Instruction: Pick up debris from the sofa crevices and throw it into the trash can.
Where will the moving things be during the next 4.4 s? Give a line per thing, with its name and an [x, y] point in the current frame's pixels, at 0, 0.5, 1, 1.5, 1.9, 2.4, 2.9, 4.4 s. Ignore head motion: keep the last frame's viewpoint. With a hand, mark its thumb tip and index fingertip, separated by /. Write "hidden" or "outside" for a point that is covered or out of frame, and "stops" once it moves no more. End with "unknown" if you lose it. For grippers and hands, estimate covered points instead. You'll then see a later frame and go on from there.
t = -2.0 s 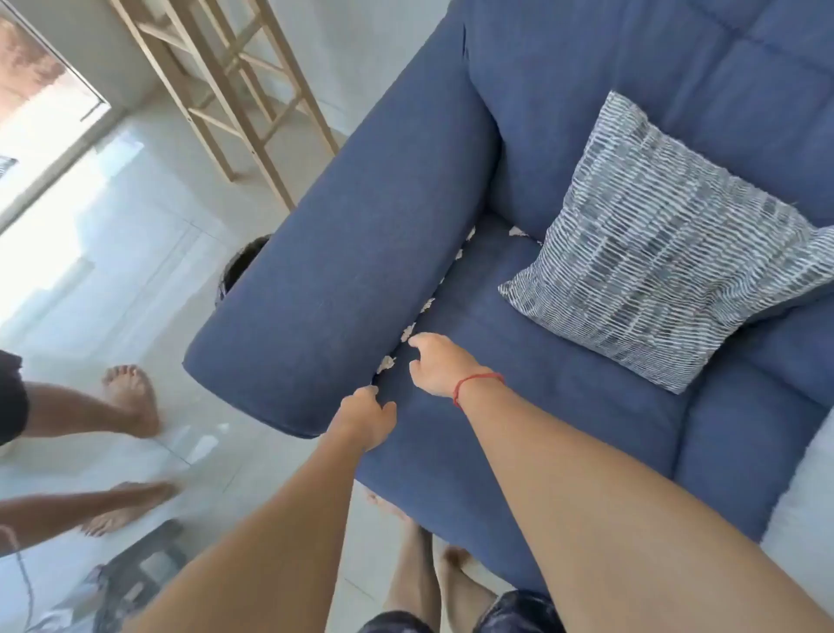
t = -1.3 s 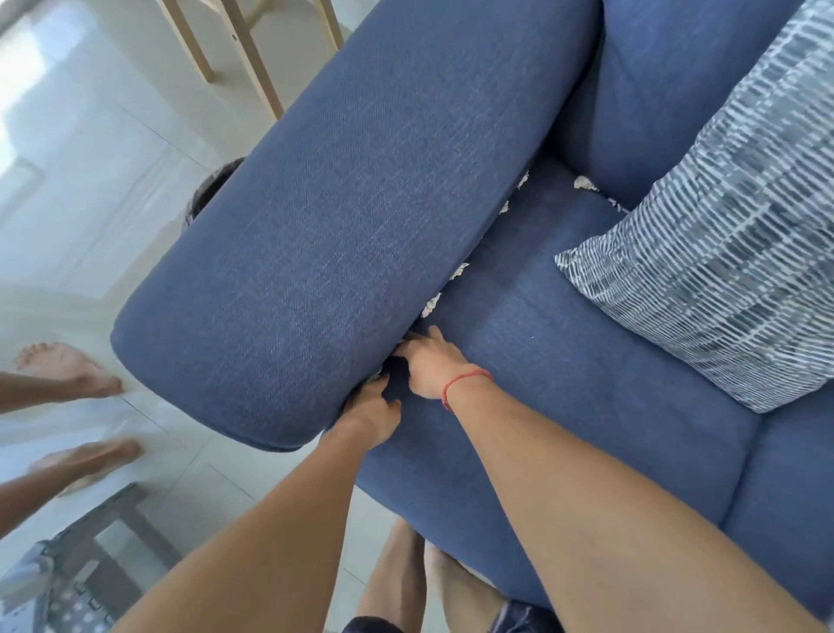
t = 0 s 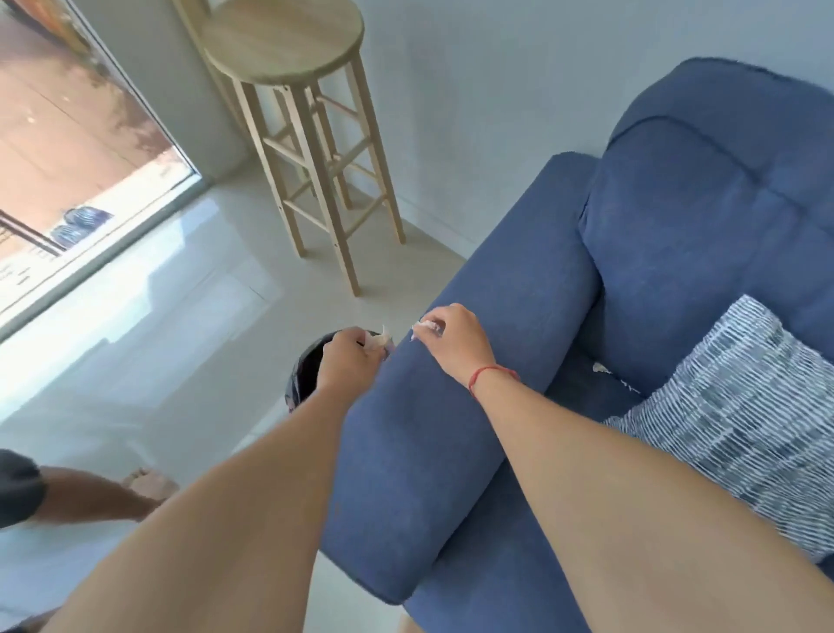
white paper scrap: [379, 342] [321, 340] [335, 392] hidden hidden hidden hidden hidden
white paper scrap: [425, 326] [352, 339] hidden hidden hidden hidden hidden hidden
white paper scrap: hidden hidden hidden [489, 460] [489, 460] [489, 460] [482, 462] [328, 349]
white paper scrap: [507, 434] [507, 434] [507, 434] [507, 434] [507, 434] [507, 434] [505, 433] [374, 336]
left hand: [379, 348]/[374, 359] [314, 353]/[316, 356] [338, 334]/[337, 348] [514, 402]/[519, 416] [532, 496]/[522, 484] [509, 485]/[494, 454] [502, 481]/[481, 457] [319, 349]/[325, 348]
right hand: [419, 328]/[419, 339] [358, 335]/[351, 341] [387, 319]/[390, 301] [575, 385]/[571, 362] [575, 464]/[560, 439] [523, 462]/[502, 448] [511, 452]/[495, 437] [381, 337]/[372, 338]

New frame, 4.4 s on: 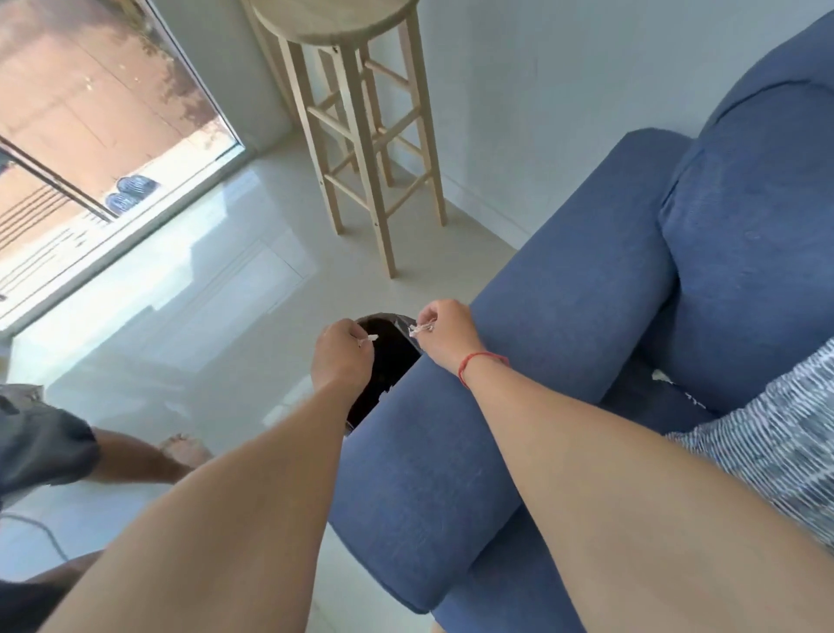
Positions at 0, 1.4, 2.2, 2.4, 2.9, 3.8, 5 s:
white paper scrap: hidden hidden hidden hidden [568, 412] [543, 312] [372, 362]
white paper scrap: [590, 386] [590, 386] [590, 386] [588, 388] [591, 386] [608, 316] [384, 354]
left hand: [360, 338]/[366, 338] [638, 450]/[612, 431] [589, 443]/[575, 407] [595, 446]/[573, 404] [594, 444]/[567, 413] [544, 306]/[540, 320] [352, 355]/[351, 356]
right hand: [427, 331]/[417, 331] [716, 434]/[693, 400] [602, 411]/[584, 396] [595, 406]/[579, 389] [605, 407]/[590, 395] [619, 309]/[607, 313] [404, 340]/[391, 343]

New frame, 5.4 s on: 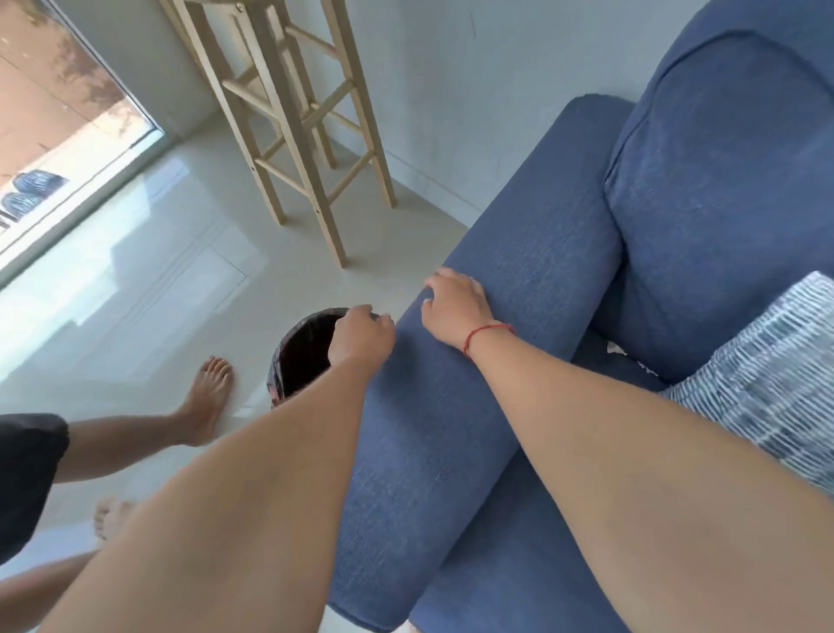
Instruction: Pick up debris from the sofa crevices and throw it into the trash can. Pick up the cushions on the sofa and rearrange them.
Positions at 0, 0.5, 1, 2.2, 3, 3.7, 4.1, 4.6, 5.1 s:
striped cushion: [782, 378] [782, 378] [782, 378] [782, 378] [782, 378] [782, 378] [782, 378] [782, 378] [728, 417]
white paper scrap: hidden hidden [574, 339] hidden [548, 283] [395, 324] [327, 342] hidden hidden
left hand: [382, 314]/[376, 318] [536, 269]/[504, 251] [547, 254]/[510, 230] [542, 255]/[507, 230] [546, 274]/[552, 296] [368, 298]/[375, 300] [320, 339]/[318, 336] [428, 299]/[419, 281] outside
right hand: [432, 296]/[428, 282] [582, 320]/[593, 296] [569, 361]/[567, 349] [579, 350]/[570, 345] [562, 283]/[566, 278] [429, 295]/[434, 279] [417, 303]/[427, 289] [495, 304]/[515, 272] outside

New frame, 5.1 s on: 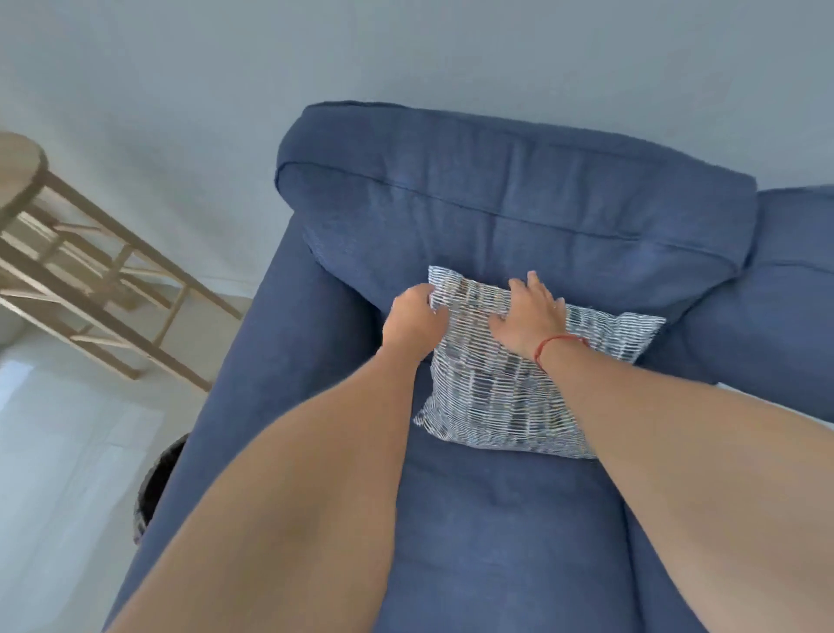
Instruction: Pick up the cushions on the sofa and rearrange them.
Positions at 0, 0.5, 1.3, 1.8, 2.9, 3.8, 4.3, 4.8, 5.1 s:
striped cushion: [515, 372] [507, 380] [497, 481] [483, 570] stops
white paper scrap: [417, 361] [417, 361] [417, 361] [417, 361] [417, 361] [420, 360] [392, 355] [180, 392] [119, 457]
white paper scrap: hidden hidden [447, 366] [447, 366] [447, 366] [433, 362] [423, 360] [226, 372] [146, 437]
left hand: [443, 305]/[433, 287] [522, 379]/[495, 310] [530, 580]/[493, 521] [489, 488]/[461, 452] [426, 389]/[420, 370] [423, 376]/[422, 361] [388, 358]/[382, 349] [176, 404]/[182, 411] [105, 467]/[113, 464]
right hand: [490, 318]/[511, 285] [562, 390]/[577, 334] [557, 585]/[564, 554] [529, 492]/[528, 457] [443, 392]/[446, 373] [438, 382]/[443, 373] [430, 360]/[427, 369] [232, 365]/[230, 373] [149, 429]/[149, 431]

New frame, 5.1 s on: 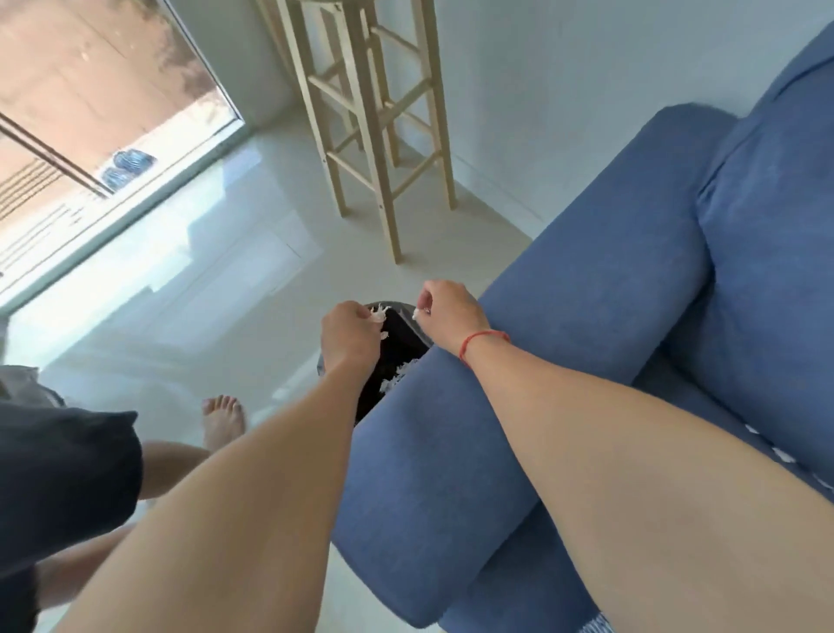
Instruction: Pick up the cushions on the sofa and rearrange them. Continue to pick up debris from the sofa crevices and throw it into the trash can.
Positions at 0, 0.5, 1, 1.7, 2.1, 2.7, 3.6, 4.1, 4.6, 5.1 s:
white paper scrap: hidden hidden hidden hidden hidden [763, 437] [683, 334] [453, 305] [354, 320] hidden
white paper scrap: [785, 458] [785, 458] [785, 458] [785, 458] [791, 459] [801, 461] [765, 332] [503, 294] [383, 302] hidden
left hand: [370, 320]/[374, 320] [393, 311]/[392, 325] [701, 304]/[674, 291] [756, 448]/[750, 431] [728, 452]/[743, 424] [753, 453]/[755, 437] [702, 334]/[680, 339] [446, 307]/[449, 300] [345, 320]/[350, 317] [379, 309]/[378, 298]
right hand: [424, 307]/[419, 308] [467, 305]/[451, 286] [762, 345]/[758, 328] [794, 484]/[784, 448] [767, 481]/[767, 440] [790, 475]/[778, 459] [763, 327]/[748, 340] [509, 287]/[504, 299] [388, 299]/[383, 299] [445, 287]/[433, 270]

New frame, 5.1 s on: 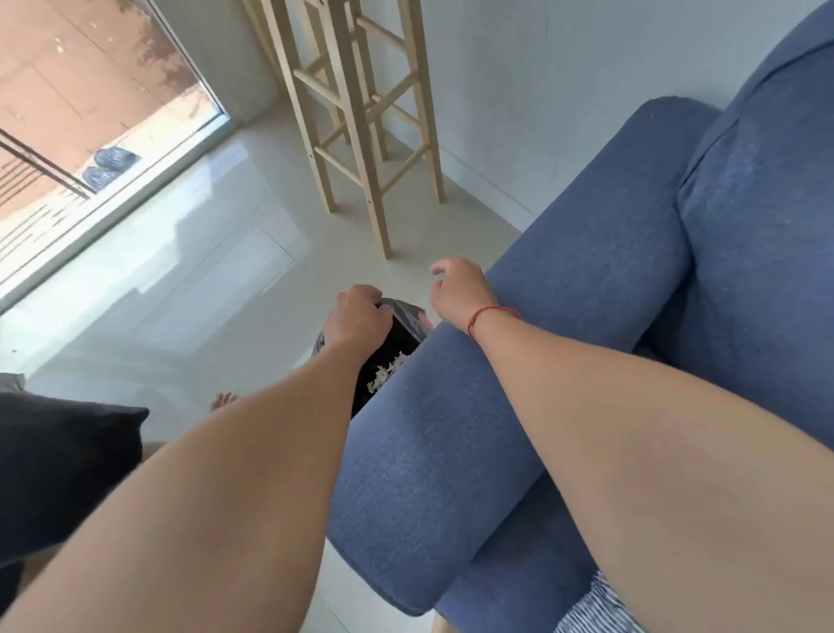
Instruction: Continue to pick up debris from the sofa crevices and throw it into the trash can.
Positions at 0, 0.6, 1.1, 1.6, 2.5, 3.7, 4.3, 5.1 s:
white paper scrap: hidden [822, 475] [822, 475] hidden hidden [678, 356] [339, 316] hidden
white paper scrap: outside outside outside outside outside [727, 387] [395, 296] hidden
left hand: [380, 303]/[378, 292] [739, 364]/[716, 344] outside/[814, 472] [803, 495]/[808, 462] [804, 502]/[804, 462] [678, 352]/[673, 353] [339, 317]/[343, 317] [556, 295]/[532, 272]
right hand: [446, 282]/[433, 264] [796, 378]/[779, 349] outside outside outside/[833, 488] [760, 401]/[742, 379] [407, 293]/[403, 289] [621, 306]/[615, 292]

